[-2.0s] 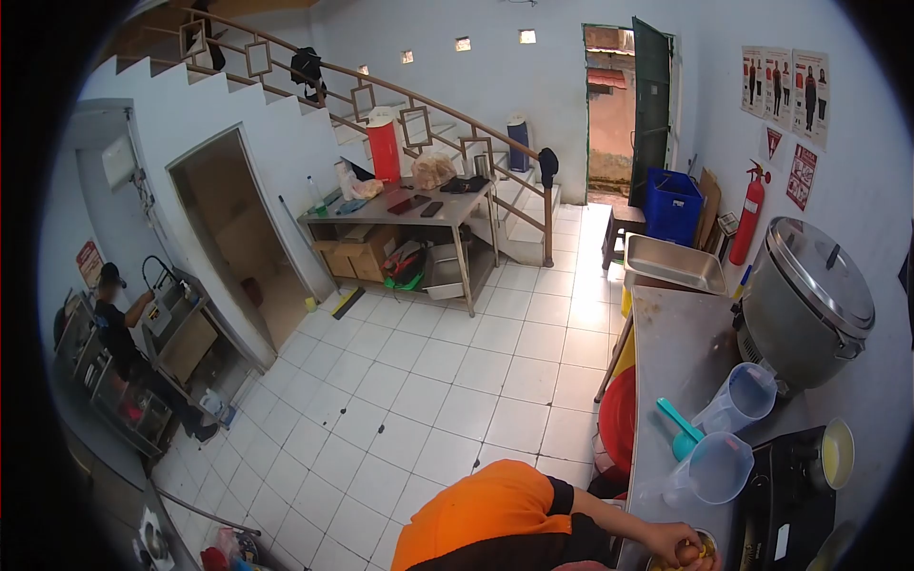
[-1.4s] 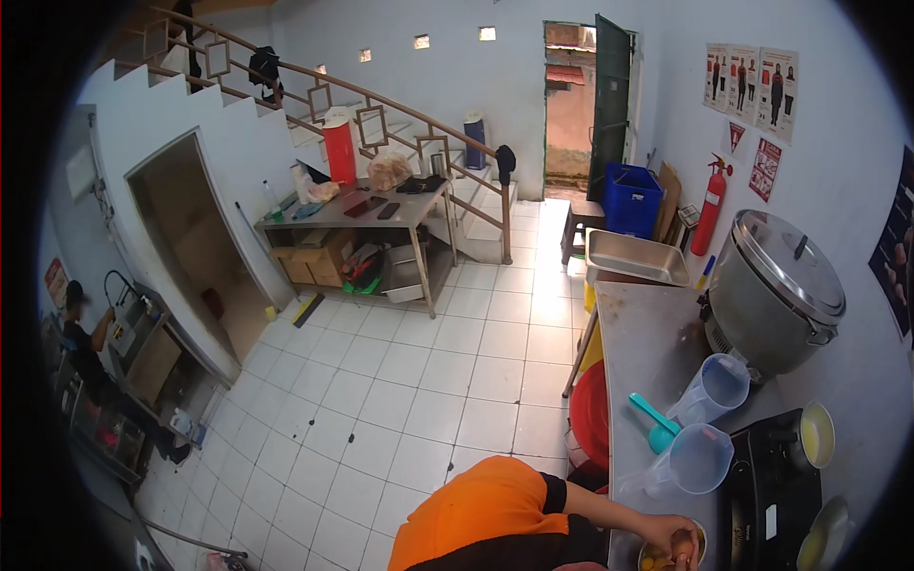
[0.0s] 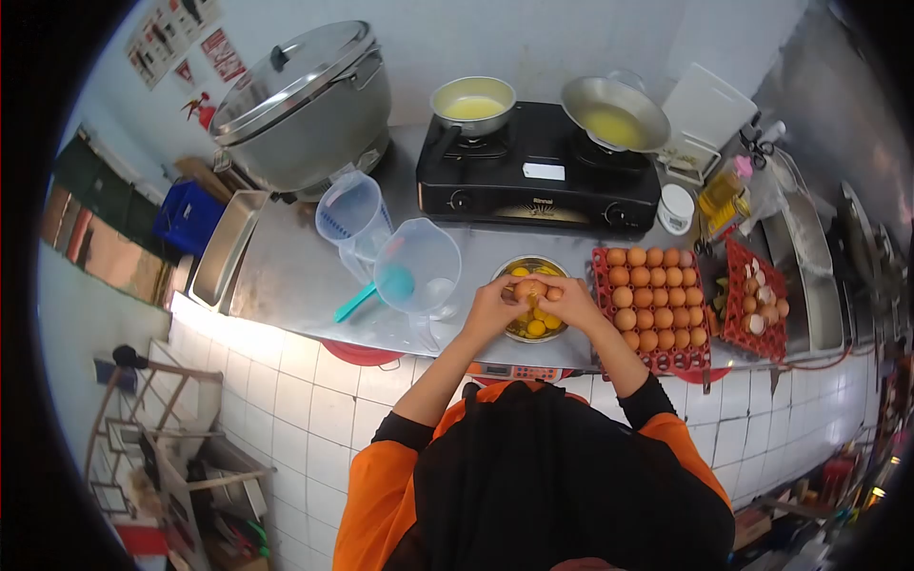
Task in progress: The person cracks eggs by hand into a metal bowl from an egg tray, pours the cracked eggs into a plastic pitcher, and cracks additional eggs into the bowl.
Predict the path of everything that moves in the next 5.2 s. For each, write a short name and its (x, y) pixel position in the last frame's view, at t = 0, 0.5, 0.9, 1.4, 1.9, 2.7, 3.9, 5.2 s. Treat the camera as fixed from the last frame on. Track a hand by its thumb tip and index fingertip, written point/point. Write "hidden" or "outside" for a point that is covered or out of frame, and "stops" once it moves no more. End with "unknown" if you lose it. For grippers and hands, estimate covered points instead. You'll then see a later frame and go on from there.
brown egg: (530, 290) (528, 279) (585, 294) (767, 296) hidden hidden hidden hidden
brown egg: (554, 294) (567, 312) (578, 327) (752, 305) (701, 315) (564, 335) (568, 300) (636, 311)
brown egg: (697, 335) (697, 335) (697, 335) (697, 335) (699, 335) (539, 317) (528, 276) (641, 284)
left hand: (526, 301)/(523, 281) (508, 290)/(529, 265) (567, 307)/(577, 282) (545, 308)/(555, 291) (541, 307)/(551, 293) (544, 335)/(544, 302) (535, 292)/(533, 259) (548, 314)/(552, 258)
right hand: (538, 301)/(531, 275) (559, 291)/(541, 264) (589, 304)/(589, 289) (765, 285)/(765, 283) (695, 333)/(705, 345) (548, 313)/(542, 317) (552, 301)/(546, 281) (656, 282)/(640, 284)

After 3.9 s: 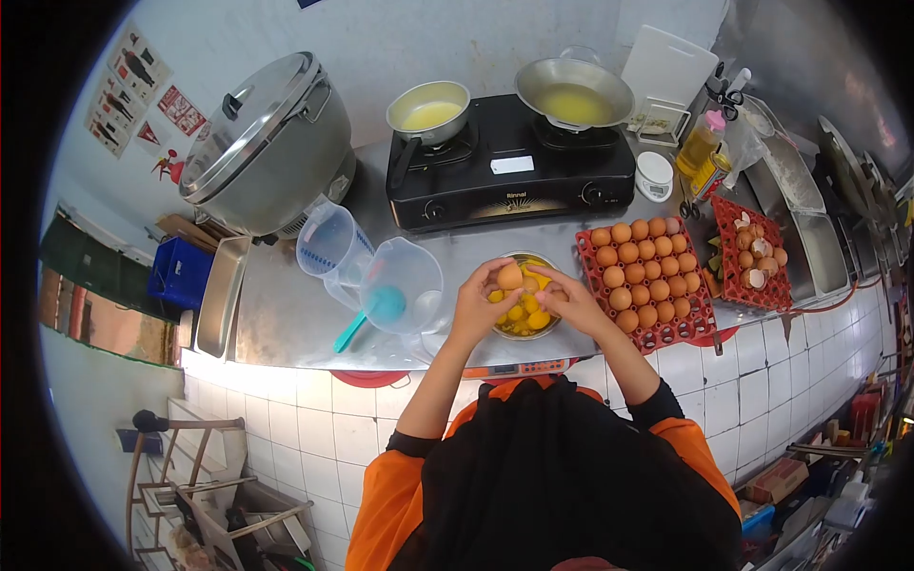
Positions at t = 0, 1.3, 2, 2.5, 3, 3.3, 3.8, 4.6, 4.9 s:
brown egg: (554, 293) (628, 290) hidden hidden hidden (683, 316) (555, 308) (554, 288) (552, 294)
brown egg: (510, 277) (629, 261) hidden hidden hidden hidden hidden hidden hidden
brown egg: (681, 307) (681, 307) (681, 307) (682, 307) (683, 305) (676, 291) (530, 299) (519, 293) (526, 290)
left hand: (520, 291)/(511, 259) (537, 310)/(530, 255) (515, 305)/(511, 262) (524, 304)/(525, 265) (533, 311)/(536, 277) (541, 319)/(544, 283) (537, 313)/(530, 281) (528, 307)/(517, 279) (528, 305)/(517, 281)
right hand: (538, 297)/(530, 278) (643, 257)/(627, 261) (776, 273)/(777, 277) (681, 305)/(692, 310) (679, 307)/(684, 310) (682, 292)/(673, 300) (551, 284)/(541, 291) (536, 285)/(538, 267) (528, 299)/(521, 273)

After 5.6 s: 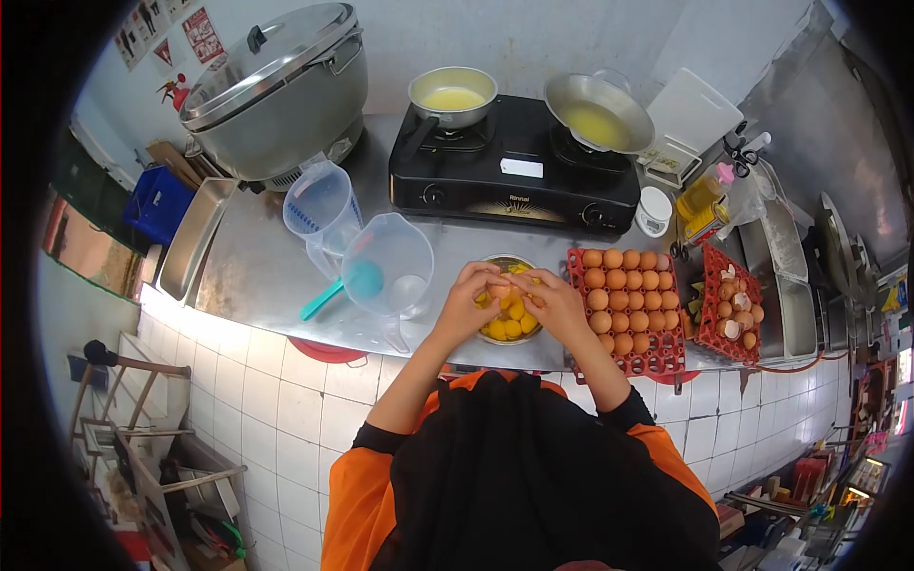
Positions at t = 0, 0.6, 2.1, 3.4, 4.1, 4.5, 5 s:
brown egg: (537, 300) (569, 320) hidden (555, 295) (541, 293) (536, 305) (530, 303)
brown egg: (501, 290) (563, 294) hidden hidden hidden hidden hidden
brown egg: (640, 343) (640, 343) (641, 340) (518, 300) (504, 297) stops
left hand: (497, 301)/(505, 284) (538, 310)/(549, 282) (513, 310)/(521, 298) (525, 316)/(526, 284) (513, 315)/(511, 281) (509, 310)/(510, 284) (505, 305)/(509, 281)
right hand: (528, 300)/(513, 276) (577, 296)/(569, 280) (638, 343)/(651, 350) (543, 301)/(549, 281) (525, 298)/(531, 275) (515, 306)/(510, 280) (514, 305)/(511, 279)

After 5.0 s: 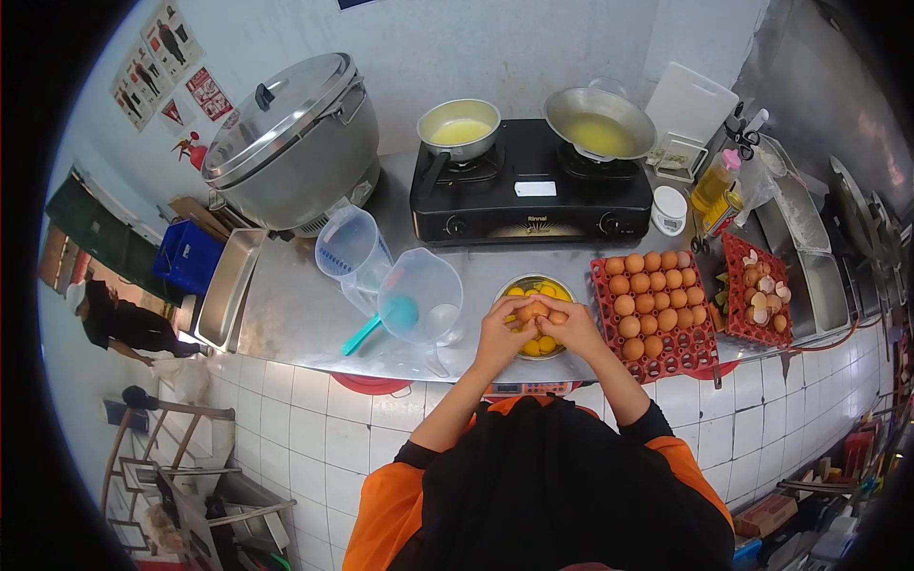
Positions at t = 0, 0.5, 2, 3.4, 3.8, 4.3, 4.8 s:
brown egg: (557, 317) hidden hidden hidden hidden (544, 304) (539, 308)
brown egg: (531, 311) (536, 292) hidden hidden hidden hidden hidden
brown egg: (653, 345) (653, 345) (656, 343) (534, 310) (519, 317) stops
left hand: (533, 322)/(534, 298) (530, 310)/(536, 282) (547, 318)/(554, 300) (542, 325)/(532, 296) (536, 325)/(530, 294) (540, 318)/(535, 294) (535, 322)/(530, 301)
right hand: (541, 321)/(536, 296) (558, 308)/(549, 283) (649, 344)/(667, 342) (548, 308)/(554, 283) (539, 313)/(539, 287) (545, 318)/(544, 287) (543, 325)/(536, 296)

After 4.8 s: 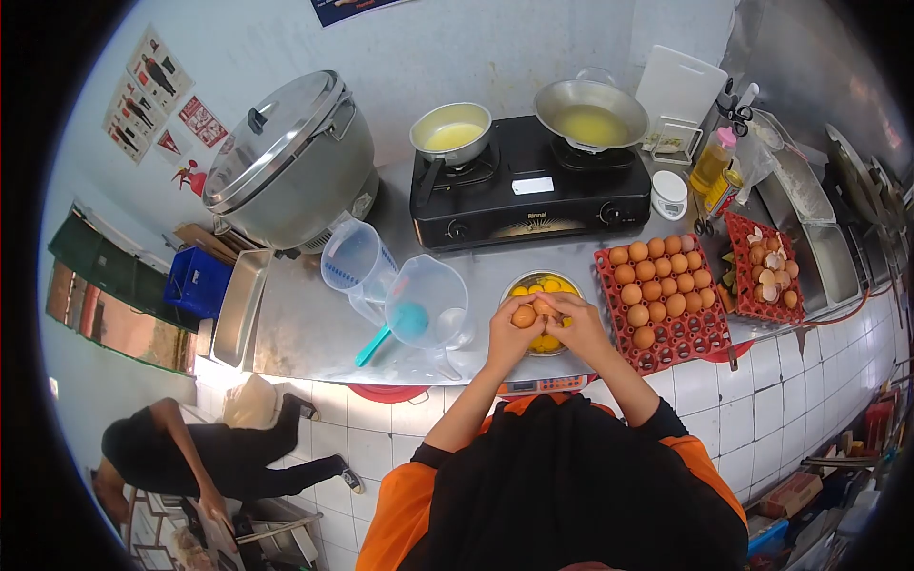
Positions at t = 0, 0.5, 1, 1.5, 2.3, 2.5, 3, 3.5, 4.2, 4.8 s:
brown egg: (544, 304) (547, 305) (547, 299) (549, 290) (778, 258) hidden hidden hidden hidden hidden
brown egg: (523, 315) (522, 315) (519, 310) (516, 306) (528, 314) (527, 318) (545, 318) (539, 323) (537, 320) (542, 311)
brown egg: (644, 337) (644, 337) (644, 337) (644, 337) (644, 337) (644, 337) (648, 330) (616, 329) (563, 326) (565, 320)
left hand: (541, 319)/(534, 298) (540, 319)/(538, 298) (534, 316)/(539, 290) (532, 309)/(538, 279) (546, 312)/(539, 295) (546, 320)/(537, 299) (556, 331)/(551, 302) (544, 336)/(542, 305) (540, 328)/(545, 303) (539, 325)/(531, 301)
right hand: (549, 321)/(540, 293) (550, 325)/(538, 300) (558, 323)/(540, 302) (556, 315)/(538, 294) (782, 257)/(785, 256) (716, 287)/(726, 271) (638, 336)/(657, 308) (541, 328)/(547, 301) (543, 328)/(539, 299) (549, 325)/(544, 296)

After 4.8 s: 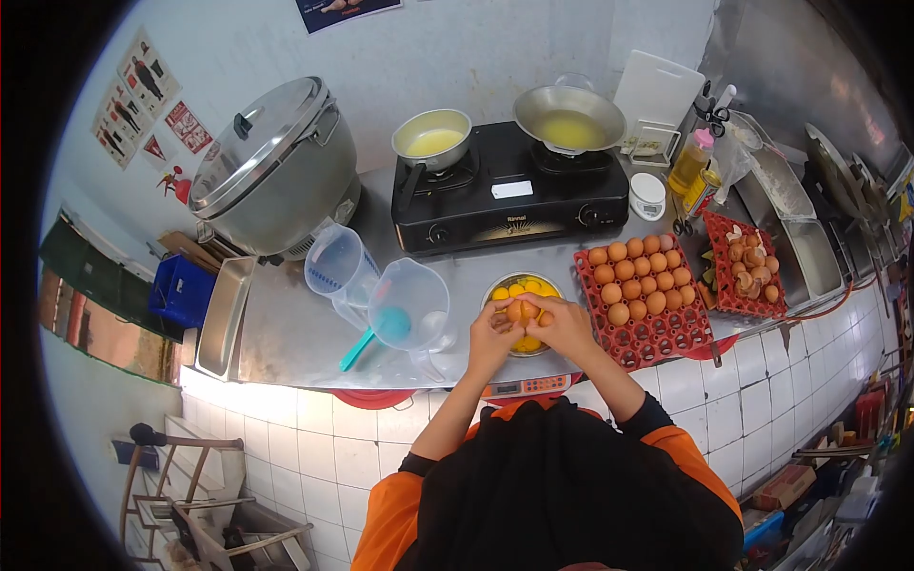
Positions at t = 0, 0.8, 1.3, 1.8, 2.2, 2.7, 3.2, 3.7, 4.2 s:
round metal bowl: (524, 314) (524, 314) (524, 314) (524, 314) (523, 314) (523, 314) (512, 293) (469, 291) (439, 293)
brown egg: (523, 311) (561, 315) (765, 252) hidden hidden hidden hidden hidden hidden
brown egg: (546, 318) (576, 337) (758, 272) (637, 314) (577, 306) (577, 300) (577, 261) (531, 241) (495, 242)
left hand: (520, 324)/(512, 302) (555, 341)/(558, 302) (538, 322)/(533, 281) (499, 334)/(498, 315) (481, 335)/(480, 324) (485, 336)/(483, 325) (466, 334)/(461, 321) (427, 345)/(422, 332) (403, 347)/(401, 337)
right hand: (530, 324)/(525, 296) (571, 315)/(562, 302) (772, 254)/(763, 251) (630, 297)/(623, 289) (562, 296)/(559, 290) (559, 290)/(556, 288) (554, 254)/(548, 250) (501, 239)/(499, 239) (469, 244)/(467, 244)

